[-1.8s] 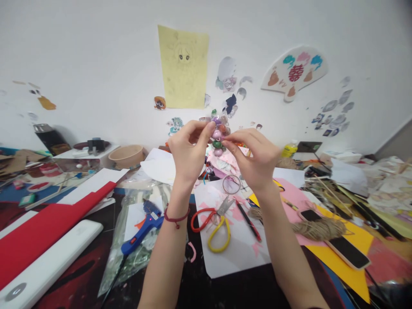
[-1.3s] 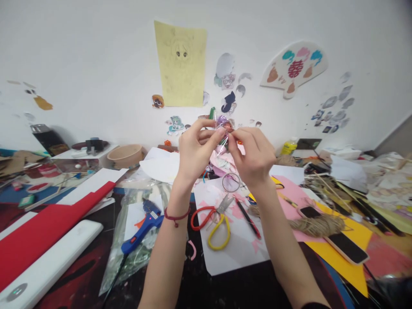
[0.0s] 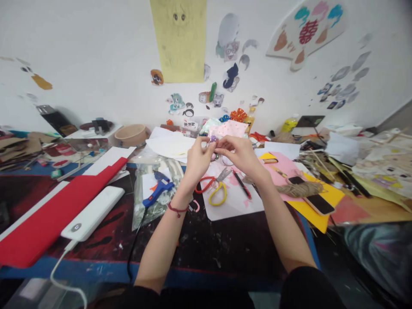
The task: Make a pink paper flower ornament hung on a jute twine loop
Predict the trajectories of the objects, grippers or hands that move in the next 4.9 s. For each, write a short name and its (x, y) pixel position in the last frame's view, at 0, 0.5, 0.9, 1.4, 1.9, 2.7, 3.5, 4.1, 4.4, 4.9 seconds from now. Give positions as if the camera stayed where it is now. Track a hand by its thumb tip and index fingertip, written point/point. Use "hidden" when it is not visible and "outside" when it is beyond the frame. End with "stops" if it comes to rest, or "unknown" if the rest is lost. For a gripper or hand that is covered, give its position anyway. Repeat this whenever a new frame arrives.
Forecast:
clear plastic bag of colorful bells: (213, 146) (218, 172) (222, 173) (224, 174) (225, 171) (221, 174) (220, 180) (223, 179) stops
left hand: (217, 144)/(213, 141) (219, 170)/(219, 168) (221, 172)/(219, 170) (220, 174)/(220, 174) (219, 171)/(222, 171) (213, 172)/(221, 170) (204, 170)/(226, 164) (205, 170)/(227, 167) (205, 170)/(224, 166) (206, 170)/(220, 165)
right hand: (216, 150)/(216, 149) (224, 166)/(222, 169) (230, 165)/(228, 167) (235, 162)/(236, 165) (251, 159)/(253, 151) (230, 175)/(224, 171) (239, 168)/(240, 160) (264, 156)/(263, 157) (263, 160)/(260, 150) (255, 167)/(267, 146)

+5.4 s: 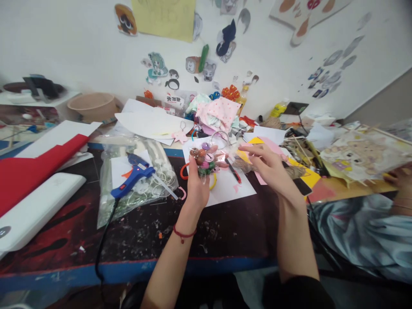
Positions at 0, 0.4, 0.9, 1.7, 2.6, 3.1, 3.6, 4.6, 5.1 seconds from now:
left hand: (191, 152)/(213, 149) (202, 155)/(217, 154) (204, 156)/(216, 152) (202, 155)/(217, 154) (196, 154)/(210, 152) (203, 157)/(211, 155) stops
right hand: (250, 156)/(239, 150) (243, 155)/(235, 164) (232, 159)/(226, 168) (245, 156)/(249, 157) (249, 166)/(233, 162) (254, 176)/(233, 171) (239, 171)/(231, 171) (238, 168)/(246, 174) (244, 169)/(245, 173)

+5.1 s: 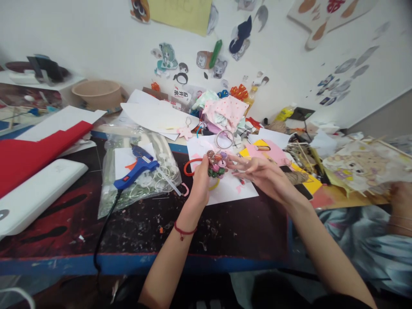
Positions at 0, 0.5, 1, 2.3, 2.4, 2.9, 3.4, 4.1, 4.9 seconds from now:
small pinkish-purple bell: hidden hidden hidden hidden hidden hidden hidden (257, 137) (194, 126)
left hand: (208, 151)/(219, 155) (208, 152)/(219, 155) (210, 152)/(220, 152) (208, 153)/(219, 154) (208, 153)/(219, 154) (209, 154)/(219, 153) (210, 154)/(220, 154) (203, 155)/(217, 158) (202, 157)/(212, 157)
right hand: (253, 170)/(253, 174) (241, 172)/(230, 165) (233, 167)/(230, 164) (227, 167)/(223, 164) (224, 167)/(222, 164) (225, 167)/(225, 165) (227, 167)/(224, 164) (256, 144)/(260, 134) (195, 131)/(193, 127)

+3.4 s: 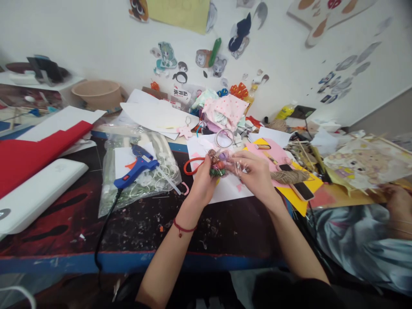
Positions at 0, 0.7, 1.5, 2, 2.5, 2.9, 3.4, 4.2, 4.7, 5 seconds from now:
clear plastic bag of colorful bells: (221, 164) (214, 165) (218, 165) (218, 164) (177, 98) (174, 110) (174, 110) (174, 110) (177, 107) (187, 118)
small pinkish-purple bell: hidden (256, 135) (194, 125) hidden hidden hidden hidden hidden hidden hidden
left hand: (209, 153)/(219, 152) (203, 154)/(217, 157) (202, 156)/(211, 156) (202, 153)/(211, 153) (212, 153)/(222, 158) (218, 164)/(223, 165) (216, 165)/(220, 166) (237, 174)/(246, 180) (197, 117)/(193, 111) (189, 111)/(185, 105)
right hand: (227, 165)/(224, 163) (256, 141)/(259, 132) (195, 130)/(193, 125) (240, 168)/(235, 156) (183, 85)/(185, 85) (196, 119)/(197, 114) (184, 135)/(192, 125) unknown

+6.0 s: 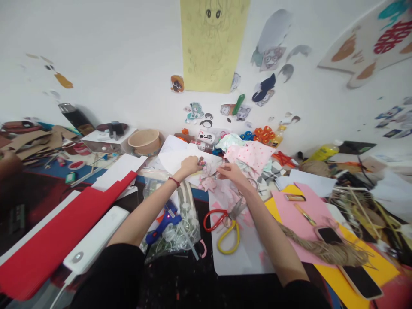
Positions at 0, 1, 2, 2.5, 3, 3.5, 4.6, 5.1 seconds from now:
clear plastic bag of colorful bells: (207, 166) (248, 193) (254, 192) (253, 191) (253, 198) (253, 202) (249, 203) (241, 203)
left hand: (204, 163)/(200, 159) (246, 178)/(240, 160) (237, 188)/(231, 185) (231, 181)/(219, 170) (240, 189)/(235, 185) (249, 199)/(246, 191) (243, 201)/(248, 185) (231, 193)/(222, 196)
right hand: (217, 164)/(220, 167) (251, 208)/(244, 198) (261, 204)/(260, 198) (262, 203)/(261, 200) (260, 209)/(259, 203) (257, 211)/(253, 205) (256, 208)/(250, 202) (259, 207)/(244, 194)

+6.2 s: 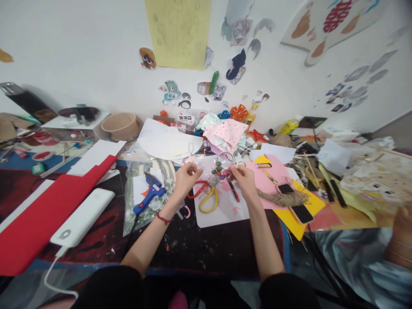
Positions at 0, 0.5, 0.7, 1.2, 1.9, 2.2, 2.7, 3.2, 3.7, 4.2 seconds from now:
clear plastic bag of colorful bells: (219, 170) (218, 175) (219, 174) (221, 181) (221, 182) (217, 179) (219, 178) (223, 179) stops
left hand: (202, 170)/(197, 173) (200, 168)/(199, 169) (200, 169)/(200, 169) (198, 176)/(200, 173) (205, 173)/(201, 167) (207, 174)/(205, 168) (212, 175)/(209, 171) (213, 175)/(215, 174) (209, 173)/(212, 173) (203, 164)/(201, 164)
right hand: (231, 165)/(229, 172) (230, 164)/(230, 171) (233, 165)/(233, 171) (241, 175)/(238, 179) (243, 178)/(249, 168) (218, 170)/(214, 164) (210, 165)/(211, 167) (213, 163)/(212, 164) stops

